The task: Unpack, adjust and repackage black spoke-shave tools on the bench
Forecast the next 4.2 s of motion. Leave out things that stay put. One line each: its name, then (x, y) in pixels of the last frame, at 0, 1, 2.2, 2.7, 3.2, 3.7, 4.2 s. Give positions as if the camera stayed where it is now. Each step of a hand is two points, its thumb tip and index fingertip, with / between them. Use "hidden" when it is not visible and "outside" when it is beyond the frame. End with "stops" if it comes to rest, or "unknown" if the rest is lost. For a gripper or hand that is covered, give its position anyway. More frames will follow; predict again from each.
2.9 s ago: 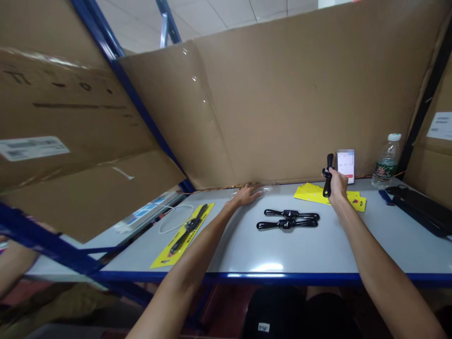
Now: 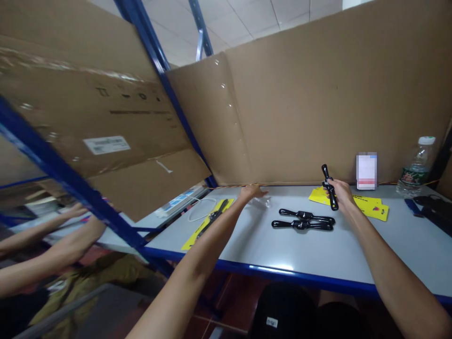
black spokeshave: (330, 187) (331, 186) (304, 208) (304, 208) (303, 202) (303, 194) (300, 178)
clear plastic blister cover: (260, 198) (277, 192) (275, 188) stops
left hand: (269, 194)/(261, 191) (267, 195)/(277, 187) (286, 205)/(291, 203) (284, 205)/(289, 204) (280, 200)/(285, 199) (278, 197)/(283, 197) (306, 179)/(306, 188)
right hand: (327, 181)/(325, 183) (328, 179)/(327, 181) (315, 206)/(309, 199) (320, 211)/(315, 209) (317, 207)/(313, 206) (312, 200)/(312, 200) (304, 192)/(306, 188)

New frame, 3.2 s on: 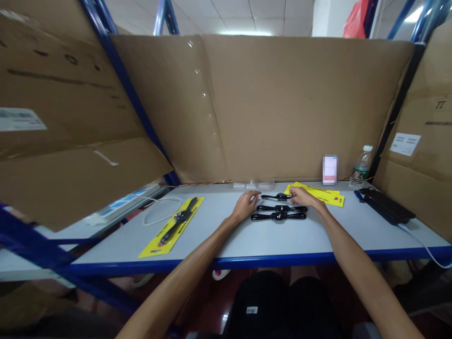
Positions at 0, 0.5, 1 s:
black spokeshave: (280, 197) (279, 189) (278, 174)
left hand: (258, 196)/(263, 195) (257, 192)/(261, 193) (283, 175)/(283, 183)
right hand: (292, 200)/(288, 199) (287, 195)/(287, 194) (282, 187)/(283, 183)

